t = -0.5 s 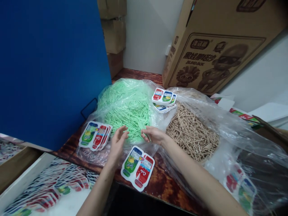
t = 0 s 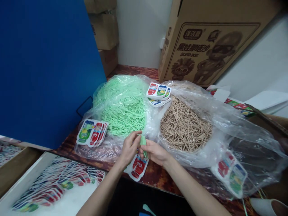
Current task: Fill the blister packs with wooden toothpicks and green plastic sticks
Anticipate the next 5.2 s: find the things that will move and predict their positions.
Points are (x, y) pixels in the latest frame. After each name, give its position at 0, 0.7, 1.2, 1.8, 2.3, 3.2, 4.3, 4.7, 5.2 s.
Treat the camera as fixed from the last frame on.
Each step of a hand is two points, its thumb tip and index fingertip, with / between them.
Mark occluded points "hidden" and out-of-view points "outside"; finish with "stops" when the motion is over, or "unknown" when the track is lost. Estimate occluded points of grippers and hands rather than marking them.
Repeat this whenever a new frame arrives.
bunch of green plastic sticks: (144, 145) (158, 163) (159, 164) (159, 163) (159, 163) (157, 150) (144, 166) hidden hidden
red and green soda-print blister pack: (136, 166) (136, 160) (132, 156) (128, 154) (130, 157) (148, 177) (151, 175) (157, 171) (154, 165)
left hand: (139, 136)/(142, 133) (129, 150)/(126, 149) (126, 147)/(124, 147) (122, 146)/(121, 146) (123, 148)/(123, 148) (144, 160)/(145, 162) (148, 178)/(149, 168) (160, 169)/(158, 167) (157, 166)/(152, 167)
right hand: (140, 146)/(140, 147) (155, 162)/(151, 164) (155, 162)/(151, 164) (155, 161)/(152, 164) (155, 161)/(151, 162) (154, 145)/(151, 147) (157, 162)/(162, 169) (161, 158)/(168, 169) (165, 152)/(165, 158)

